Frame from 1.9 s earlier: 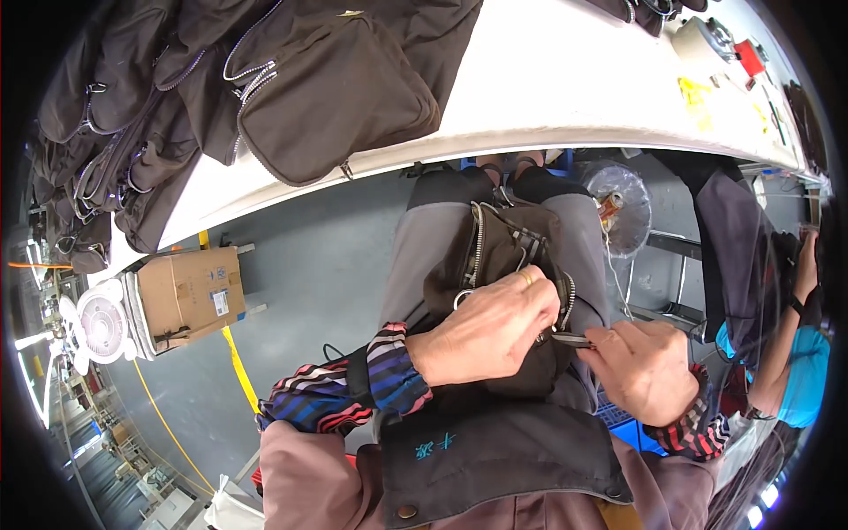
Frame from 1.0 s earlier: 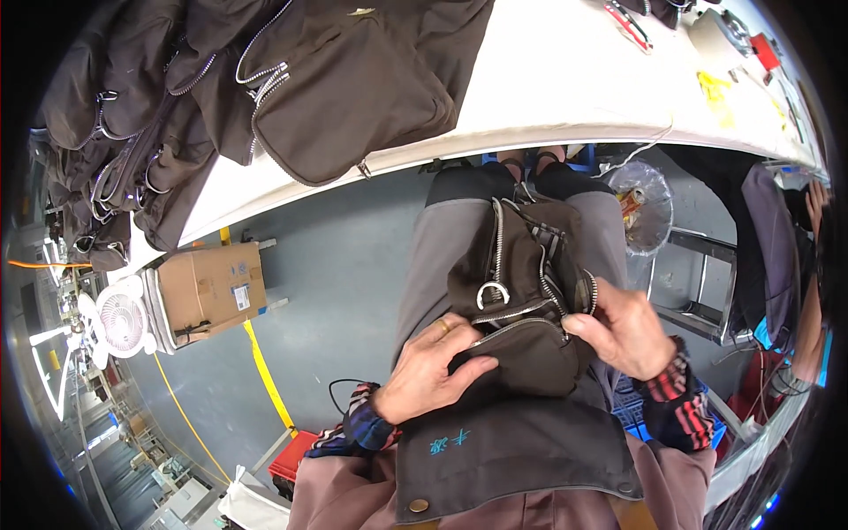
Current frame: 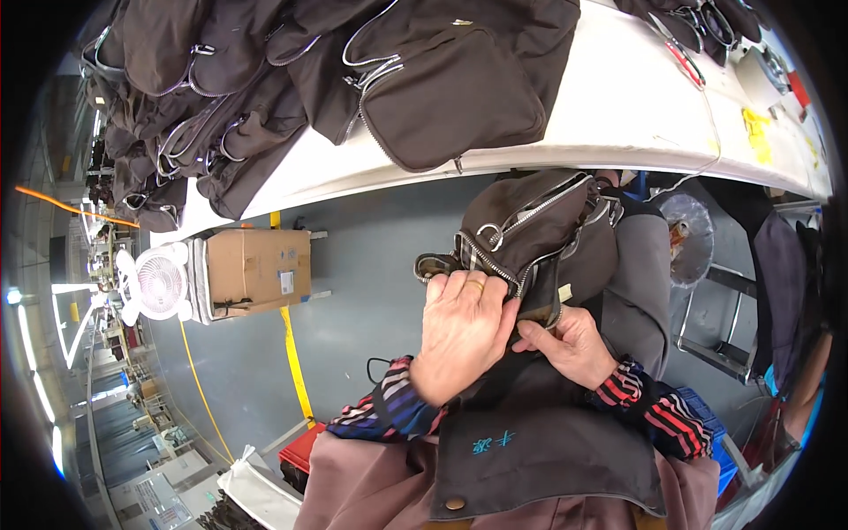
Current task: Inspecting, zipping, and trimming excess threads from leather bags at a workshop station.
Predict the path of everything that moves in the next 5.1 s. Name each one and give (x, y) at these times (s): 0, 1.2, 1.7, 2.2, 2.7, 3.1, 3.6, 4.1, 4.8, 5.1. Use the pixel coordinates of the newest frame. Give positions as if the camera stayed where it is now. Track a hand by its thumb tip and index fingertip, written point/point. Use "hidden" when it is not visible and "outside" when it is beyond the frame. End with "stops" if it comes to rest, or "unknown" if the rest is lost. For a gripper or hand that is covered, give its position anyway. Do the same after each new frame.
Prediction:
brown zippered bag with plaid lining: (537, 254) (539, 264) (551, 272) (555, 270) (557, 277) (563, 281) (558, 279) (559, 276) (553, 273) (561, 281)
left hand: (512, 311)/(504, 295) (509, 346)/(503, 340) (518, 331)/(514, 335) (533, 353)/(539, 349) (512, 338)/(508, 274) (494, 325)/(502, 285) (514, 340)/(525, 331) (474, 308)/(492, 285) (538, 383)/(544, 369) (525, 347)/(524, 329)
right hand: (524, 328)/(515, 321) (520, 299)/(548, 302) (546, 300)/(557, 318) (576, 321)/(582, 327) (538, 364)/(542, 341) (548, 366)/(550, 342) (559, 295)/(569, 283) (568, 341)/(579, 329) (588, 300)/(572, 264) (587, 337)/(575, 271)

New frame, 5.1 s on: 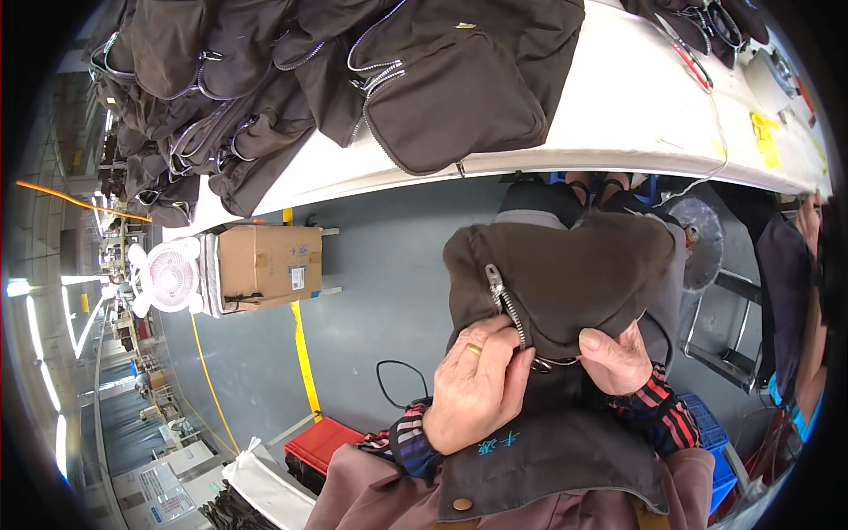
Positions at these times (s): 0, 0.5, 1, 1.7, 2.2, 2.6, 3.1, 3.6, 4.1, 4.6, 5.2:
brown zippered bag with plaid lining: (559, 285) (570, 267) (553, 265) (538, 256) (542, 252) (572, 300) (583, 289) (547, 288) (542, 288) (539, 276) (591, 279)
left hand: (521, 349)/(519, 332) (525, 330)/(515, 307) (426, 259)/(469, 226) (493, 261)/(501, 228) (471, 248)/(497, 227) (526, 351)/(545, 308) (601, 300)/(603, 268) (611, 312)/(620, 287) (601, 290)/(611, 269) (545, 337)/(562, 317) (533, 378)/(548, 365)
right hand: (582, 342)/(574, 275) (589, 348)/(583, 291) (554, 350)/(550, 334) (587, 329)/(591, 297) (528, 376)/(529, 358) (642, 239)/(616, 193) (587, 367)/(602, 294) (662, 249)/(624, 229) (628, 186)/(593, 218) (631, 168)/(614, 200) (634, 280)/(634, 303)

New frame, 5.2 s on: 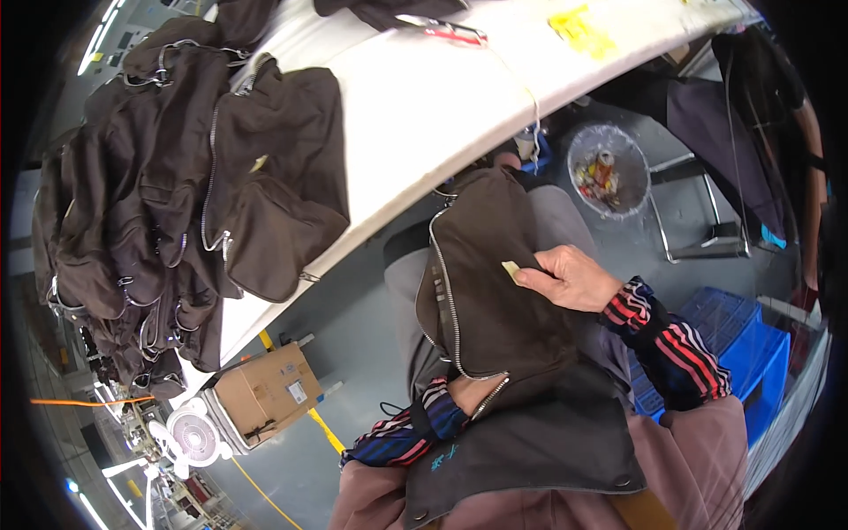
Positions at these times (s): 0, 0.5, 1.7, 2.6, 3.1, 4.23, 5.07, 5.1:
brown zippered bag with plaid lining: (493, 285) (506, 309) (507, 304) (541, 285) (553, 273) (500, 276) (453, 278) (447, 283)
left hand: (495, 391)/(506, 372) (500, 422)/(515, 410) (537, 403)/(566, 375) (578, 361)/(593, 336) (580, 405)/(568, 397) (485, 327)/(499, 274) (405, 364)/(383, 327) (413, 367)/(395, 331)
right hand: (520, 270)/(543, 284) (528, 268)/(549, 283) (558, 351)/(560, 346) (670, 316)/(671, 286) (616, 374)/(611, 358) (607, 290)/(618, 288) (542, 328)/(544, 324) (535, 343)/(536, 338)

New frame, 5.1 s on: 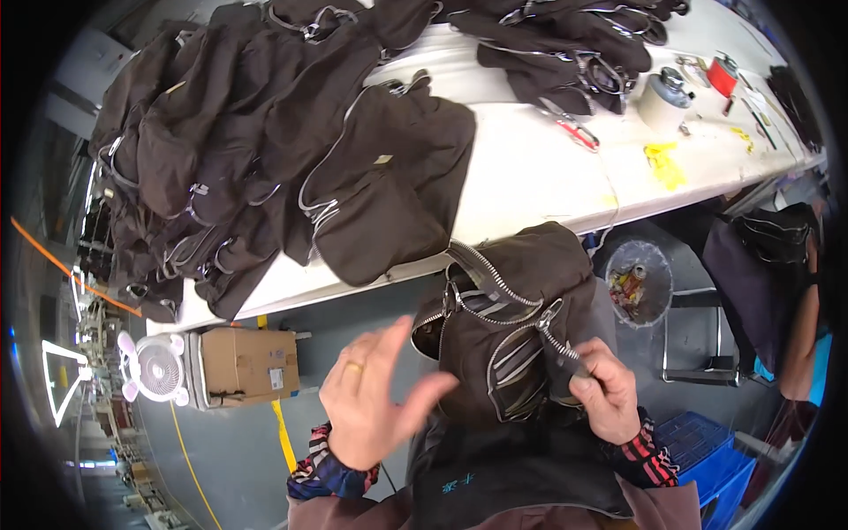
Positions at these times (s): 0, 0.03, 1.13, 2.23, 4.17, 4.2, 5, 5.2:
brown zippered bag with plaid lining: (514, 321) (509, 323) (538, 392) (553, 361) (530, 346) (530, 347) (543, 349) (527, 350)
red-handled thread snips: (571, 127) (571, 127) (571, 127) (571, 127) (571, 127) (571, 127) (588, 103) (617, 181)
left hand: (456, 379)/(446, 342) (466, 382)/(465, 346) (566, 412)/(567, 407) (528, 350)/(529, 349) (539, 385)/(542, 384) (540, 384)/(544, 384) (550, 393)/(557, 392) (543, 391)/(546, 390)
right hand: (573, 377)/(573, 376) (565, 387)/(566, 385) (597, 390)/(598, 360) (589, 402)/(594, 353) (561, 394)/(579, 363) (563, 393)/(580, 362) (599, 120)/(591, 102) (632, 179)/(619, 186)

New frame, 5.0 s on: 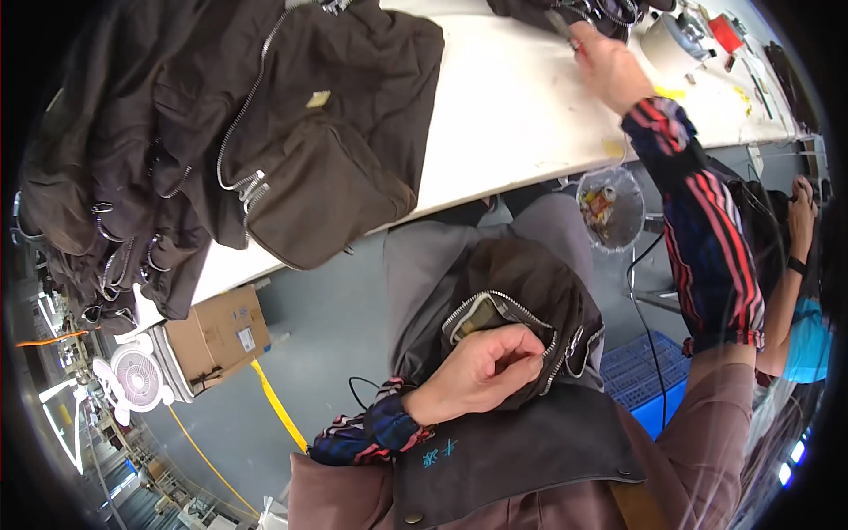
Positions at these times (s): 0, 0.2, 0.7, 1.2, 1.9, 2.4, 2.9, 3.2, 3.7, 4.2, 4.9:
brown zippered bag with plaid lining: (523, 318) (506, 318) (531, 324) (534, 322) (529, 320) (529, 320) (532, 312) (538, 309) (526, 315) stops
red-handled thread snips: (570, 33) (621, 147) (610, 363) (611, 361) (602, 354) (613, 335) (594, 330) (593, 330) (602, 341) (591, 355) (589, 356)
left hand: (535, 364)/(542, 363) (528, 362)/(530, 360) (558, 370)/(560, 369) (561, 369)/(564, 369) (562, 369)/(562, 368) (554, 367)/(554, 358) (544, 357)/(555, 339) (527, 363)/(541, 353) (540, 350)/(540, 343) (542, 353)/(545, 345) (539, 356)/(544, 346)
right hand: (578, 51)/(570, 31) (633, 140)/(611, 139) (602, 380)/(609, 354) (605, 376)/(612, 353) (586, 375)/(592, 348) (595, 357)/(595, 322) (574, 347)/(566, 322) (571, 350)/(564, 325) (595, 361)/(598, 324) (590, 367)/(607, 351) (585, 370)/(605, 351)

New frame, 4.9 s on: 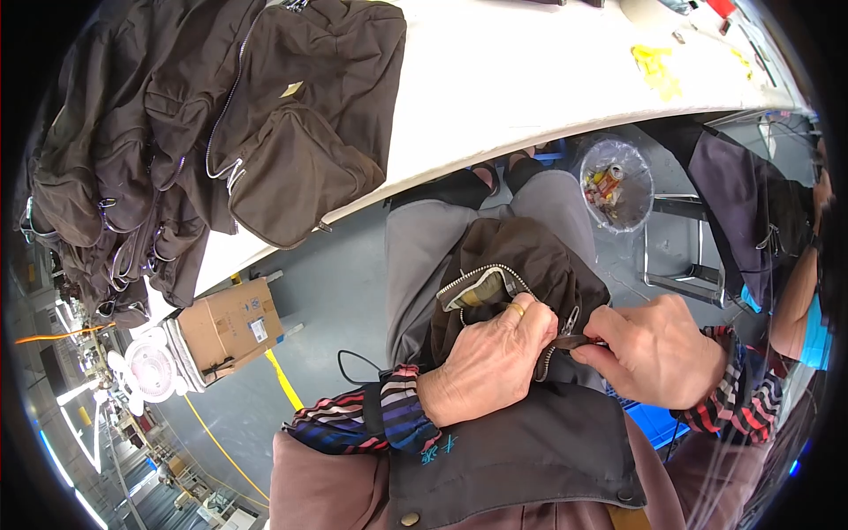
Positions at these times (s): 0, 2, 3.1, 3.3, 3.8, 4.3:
brown zippered bag with plaid lining: (517, 294) (528, 284) (525, 290) (533, 283) (528, 276) (535, 282)
red-handled thread snips: (588, 342) hidden (579, 337) (594, 318) (593, 309) (585, 329)
left hand: (538, 340)/(543, 328) (521, 337)/(530, 327) (522, 338)/(535, 326) (463, 297)/(462, 293) (532, 323)/(533, 293) (511, 330)/(530, 316)

